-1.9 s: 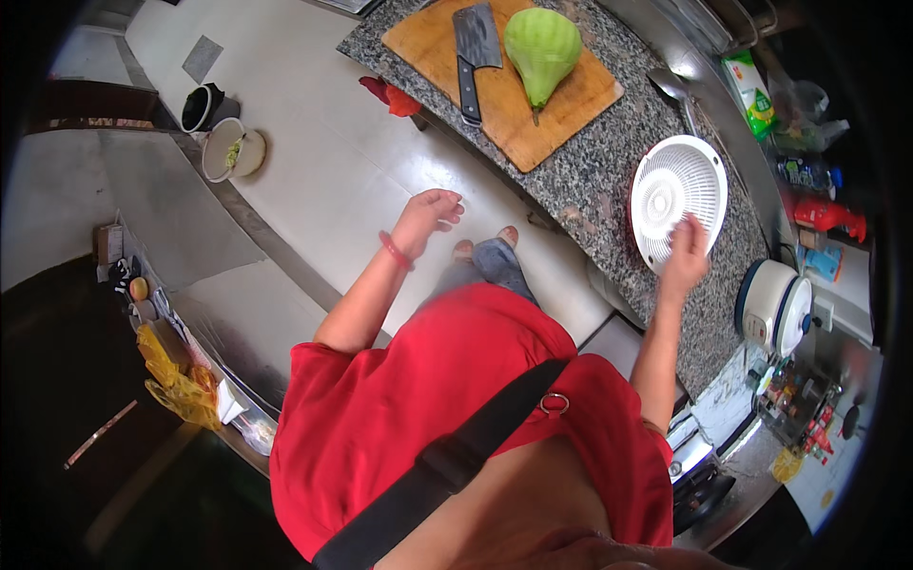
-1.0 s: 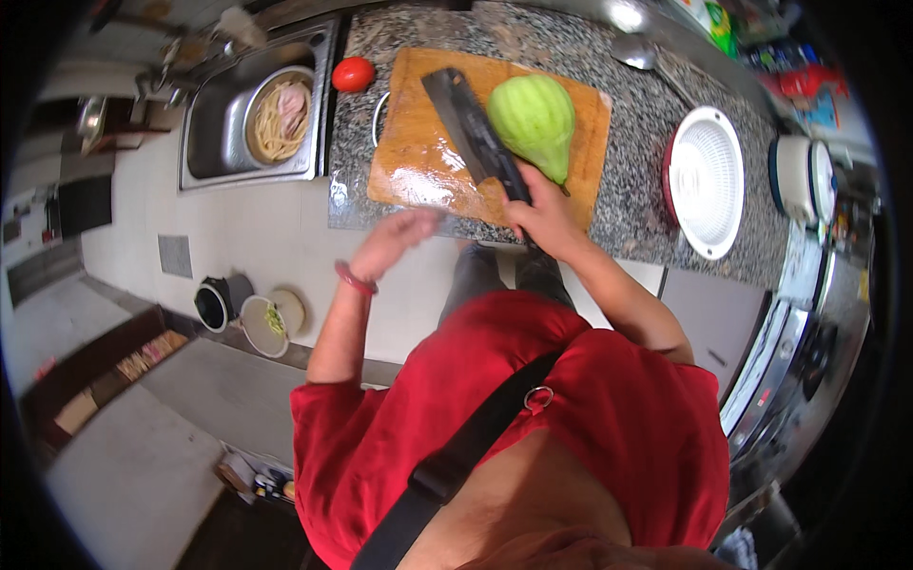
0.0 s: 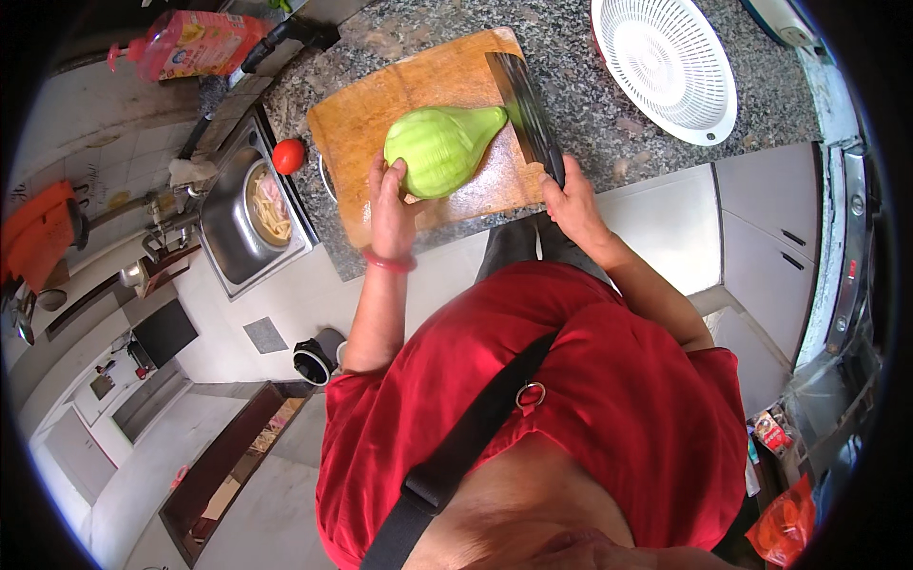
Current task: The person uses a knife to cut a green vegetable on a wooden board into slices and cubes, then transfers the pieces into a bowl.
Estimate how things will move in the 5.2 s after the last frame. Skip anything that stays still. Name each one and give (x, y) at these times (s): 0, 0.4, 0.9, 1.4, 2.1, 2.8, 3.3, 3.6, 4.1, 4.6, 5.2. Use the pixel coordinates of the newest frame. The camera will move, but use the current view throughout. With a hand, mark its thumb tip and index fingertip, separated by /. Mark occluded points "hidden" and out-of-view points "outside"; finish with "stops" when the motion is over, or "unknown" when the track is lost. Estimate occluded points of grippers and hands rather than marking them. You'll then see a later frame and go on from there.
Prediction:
cleaver with black handle: (529, 117) (509, 124) (493, 111) (481, 98) (468, 90) (493, 147) (483, 137) (472, 138) (469, 140) (462, 119) (444, 94)
peeled green gourd: (439, 147) (431, 140) (431, 139) (425, 133) (413, 124) (418, 140) (425, 137) (421, 129) (419, 128) (422, 127) (425, 120)
left hand: (398, 161)/(394, 147) (437, 161)/(372, 143) (437, 157)/(378, 137) (422, 142)/(375, 123) (404, 124)/(371, 112) (394, 151)/(368, 91) (444, 156)/(381, 118) (436, 131)/(377, 106) (427, 125)/(377, 103) (429, 117)/(379, 99) (431, 111)/(386, 96)
right hand: (541, 177)/(548, 167) (532, 183)/(541, 166) (521, 173)/(535, 163) (516, 150)/(523, 142) (497, 135)/(500, 129) (518, 196)/(529, 190) (515, 189)/(526, 180) (521, 199)/(526, 172) (527, 207)/(527, 179) (519, 177)/(523, 162) (489, 137)/(490, 134)

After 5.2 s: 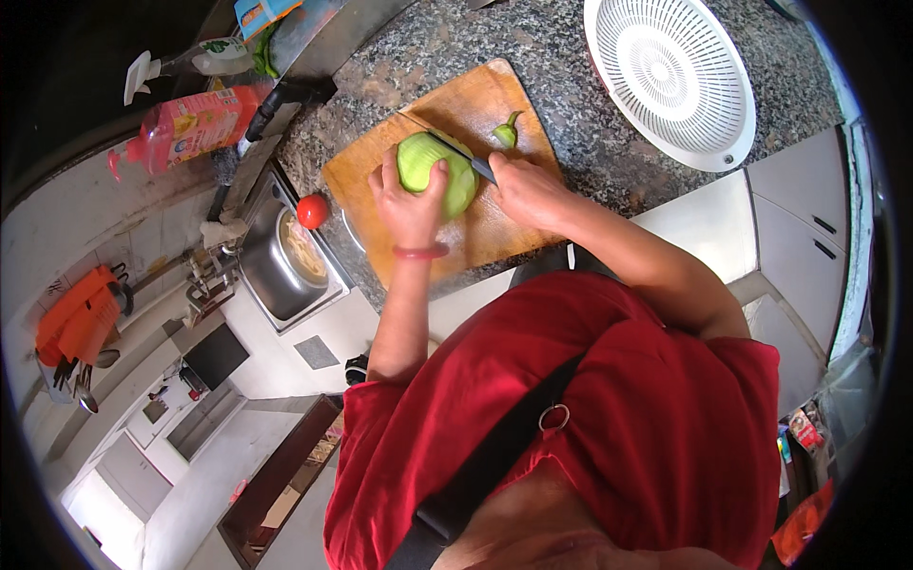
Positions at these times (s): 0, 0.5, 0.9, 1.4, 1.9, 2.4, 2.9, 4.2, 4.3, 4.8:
cleaver with black handle: (451, 147) (474, 153) (563, 191) (573, 141) (543, 160) (531, 153) (528, 162) (597, 163) (589, 163) (559, 156)
peeled green gourd: (437, 172) (433, 180) (420, 198) stops
gourd stem end: (506, 134) (506, 134) (506, 134) (540, 105) (563, 98) stops
round gourd slice: hidden (478, 124) (478, 124) (500, 129) (520, 161) (521, 160) (522, 160) (529, 150) (525, 149) (518, 160)
left hand: (440, 167)/(394, 154) (430, 178)/(381, 165) (514, 188)/(497, 153) (512, 151)/(497, 128) (525, 196)/(520, 185) unknown
right hand: (502, 185)/(503, 179) (514, 195)/(522, 180) (607, 245)/(613, 230) (613, 193)/(624, 180) (589, 207)/(600, 194) (578, 204)/(588, 191) (571, 208)/(582, 199) (627, 226)/(636, 220) (620, 224)/(630, 217) (595, 208)/(608, 196)

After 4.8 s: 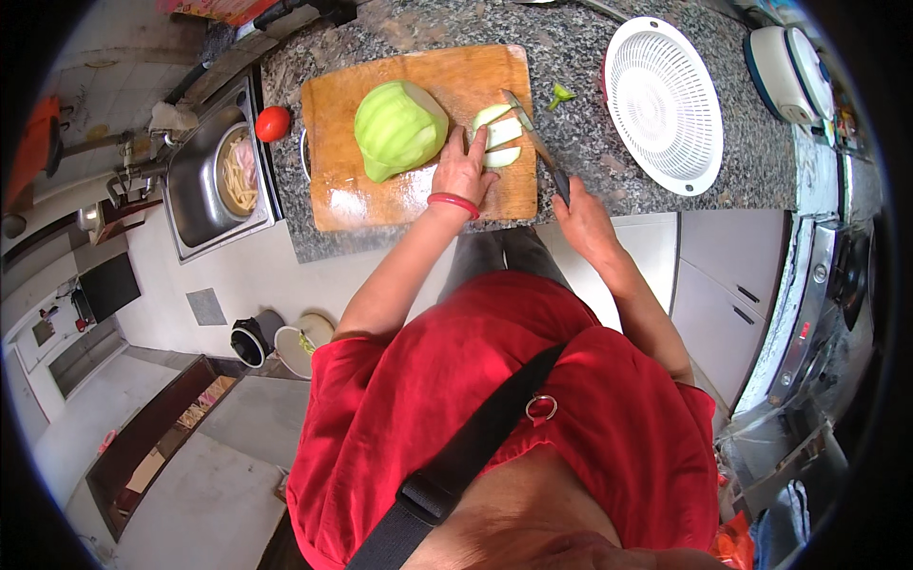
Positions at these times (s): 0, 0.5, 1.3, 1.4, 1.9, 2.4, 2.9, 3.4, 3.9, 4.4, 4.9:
cleaver with black handle: (536, 142) (531, 141) (512, 139) (506, 146) (506, 135) (594, 148) (561, 172) (506, 197) (501, 197) (498, 196) (494, 187)
gourd stem end: (561, 95) (561, 95) (561, 95) (561, 95) (561, 95) (529, 126) (495, 161) (473, 181) stops
left hand: (494, 174)/(481, 129) (501, 157)/(487, 126) (491, 156)/(488, 140) (491, 157)/(488, 141) (486, 157)/(483, 135) (555, 101)/(556, 95) (489, 174)/(481, 168) (474, 196)/(472, 197) (473, 202)/(472, 197) (470, 198)/(471, 186) (465, 198)/(468, 201)
right hand: (556, 198)/(569, 192) (554, 198)/(568, 193) (539, 194)/(551, 186) (539, 199)/(550, 192) (534, 194)/(544, 188) (598, 217)/(606, 214) (594, 232)/(604, 220) (575, 233)/(572, 214) (574, 224)/(578, 208) (574, 222)/(576, 206) (564, 201)/(559, 182)

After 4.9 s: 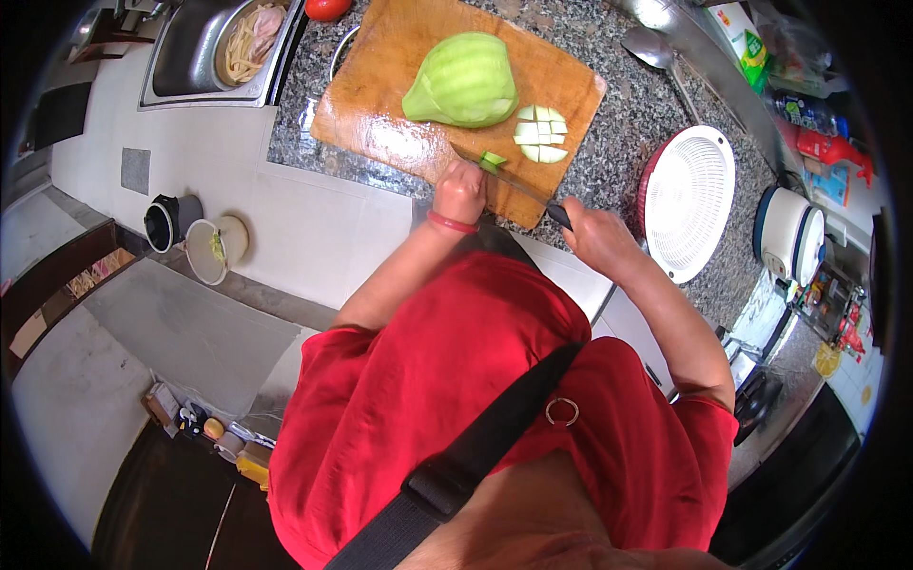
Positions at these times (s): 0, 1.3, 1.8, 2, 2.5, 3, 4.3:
cleaver with black handle: (511, 182) (484, 169) (494, 177) (472, 168) (449, 189) (536, 209) (513, 170)
gourd stem end: (491, 162) (390, 229) (324, 270) hidden hidden hidden hidden
small green gourd chunk: hidden (486, 149) (486, 149) (486, 149) (486, 149) (486, 153) (507, 171)
left hand: (473, 176)/(476, 181) (395, 233)/(393, 233) (327, 269)/(327, 268) (191, 281)/(193, 279) (294, 244)/(298, 238) (472, 159)/(475, 150) (496, 180)/(504, 171)
right hand: (568, 229)/(573, 211) (535, 203)/(542, 192) (530, 217)/(533, 204) (515, 217)/(520, 205) (490, 250)/(493, 229) (552, 277)/(563, 266) (551, 214)/(564, 205)

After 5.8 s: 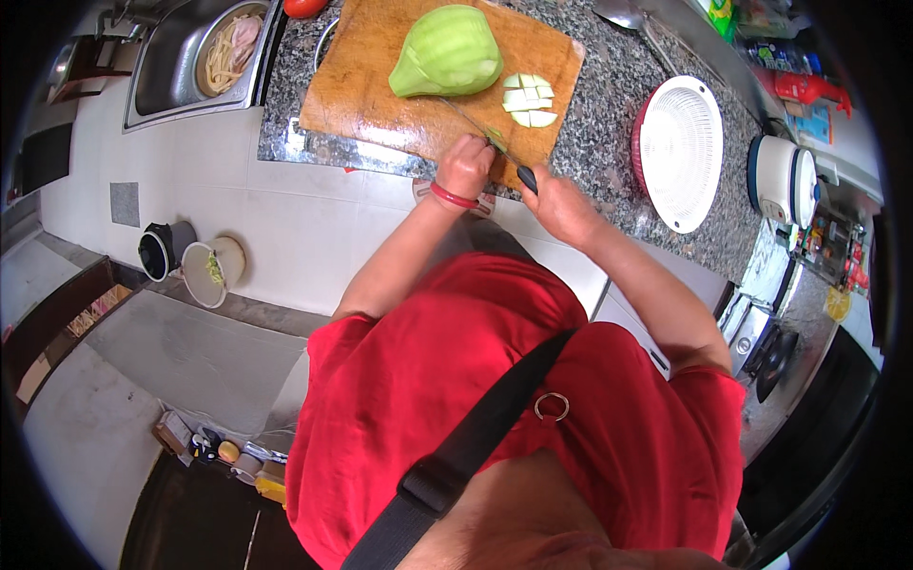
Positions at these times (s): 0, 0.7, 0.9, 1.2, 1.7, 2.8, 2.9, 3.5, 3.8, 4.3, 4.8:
cleaver with black handle: (491, 140) (477, 142) (474, 146) (477, 138) (539, 150) (533, 159) (526, 159) (517, 163) (509, 168) (513, 167) (528, 185)
round gourd slice: (529, 100) (529, 100) (529, 100) (529, 100) (529, 100) (523, 133) (521, 135) (513, 129) (509, 124) (516, 133) (504, 130)
small green gourd chunk: (495, 140) (495, 147) (504, 135) (504, 135) (501, 132) hidden hidden hidden hidden (503, 152) (388, 196)
left hand: (485, 159)/(492, 154) (481, 163)/(488, 159) (465, 154)/(469, 157) (446, 133)/(475, 134) (463, 121)/(493, 126) (526, 139)/(504, 100) (526, 141)/(503, 102) (515, 134)/(486, 97) (523, 134)/(491, 98) (493, 144)/(480, 114) (531, 195)/(542, 169)
right hand: (525, 188)/(539, 182) (521, 192)/(534, 183) (527, 194)/(538, 180) (524, 199)/(531, 193) (566, 198)/(566, 216) (545, 193)/(538, 199) (538, 197)/(532, 203) (522, 200)/(512, 202) (508, 203)/(500, 206) (528, 203)/(515, 210) (533, 210)/(534, 221)

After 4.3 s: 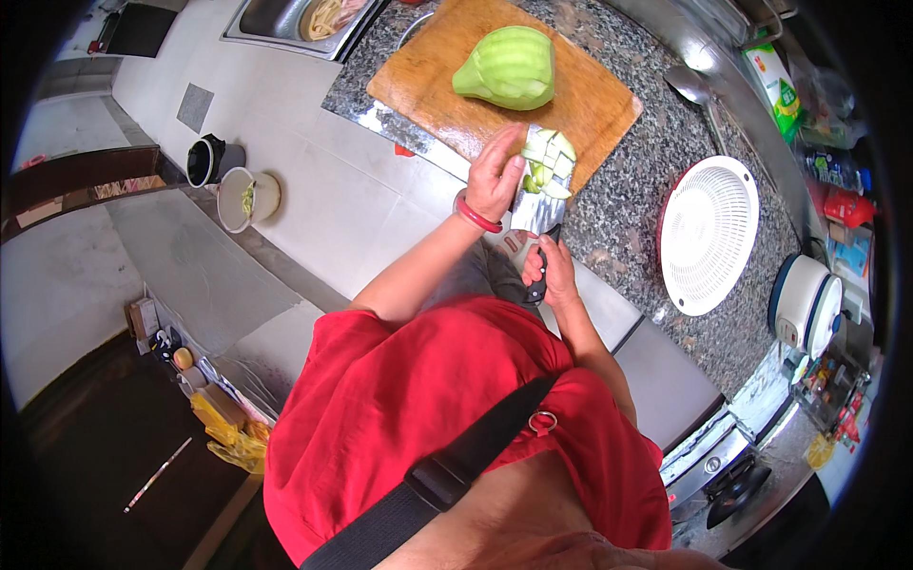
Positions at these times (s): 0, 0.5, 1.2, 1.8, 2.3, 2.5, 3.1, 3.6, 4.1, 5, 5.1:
cleaver with black handle: (541, 197) (548, 217) (306, 200) (215, 207) (196, 200) (191, 198) (181, 199) (185, 195) (231, 190) (390, 241) (409, 240)
round gourd slice: (551, 161) (535, 147) (281, 178) (196, 205) (184, 203) hidden hidden hidden hidden hidden hidden
small green gourd chunk: (535, 178) (418, 180) (286, 197) (202, 213) hidden hidden hidden hidden hidden hidden hidden
left hand: (523, 161)/(522, 131) (541, 217)/(558, 192) (268, 236)/(259, 222) (209, 229)/(201, 219) (211, 208)/(206, 193) (212, 210)/(209, 198) (220, 218)/(224, 219) (213, 236)/(215, 232) (245, 251)/(249, 249) (338, 146)/(355, 125) (358, 136)/(379, 110)
right hand: (543, 234)/(530, 238) (545, 242)/(543, 253) (323, 219)/(324, 226) (220, 209)/(227, 214) (200, 204)/(203, 207) (195, 200)/(198, 204) (188, 183)/(185, 187) (194, 186)/(190, 185) (232, 200)/(246, 193) (361, 274)/(364, 275) (375, 275)/(376, 275)

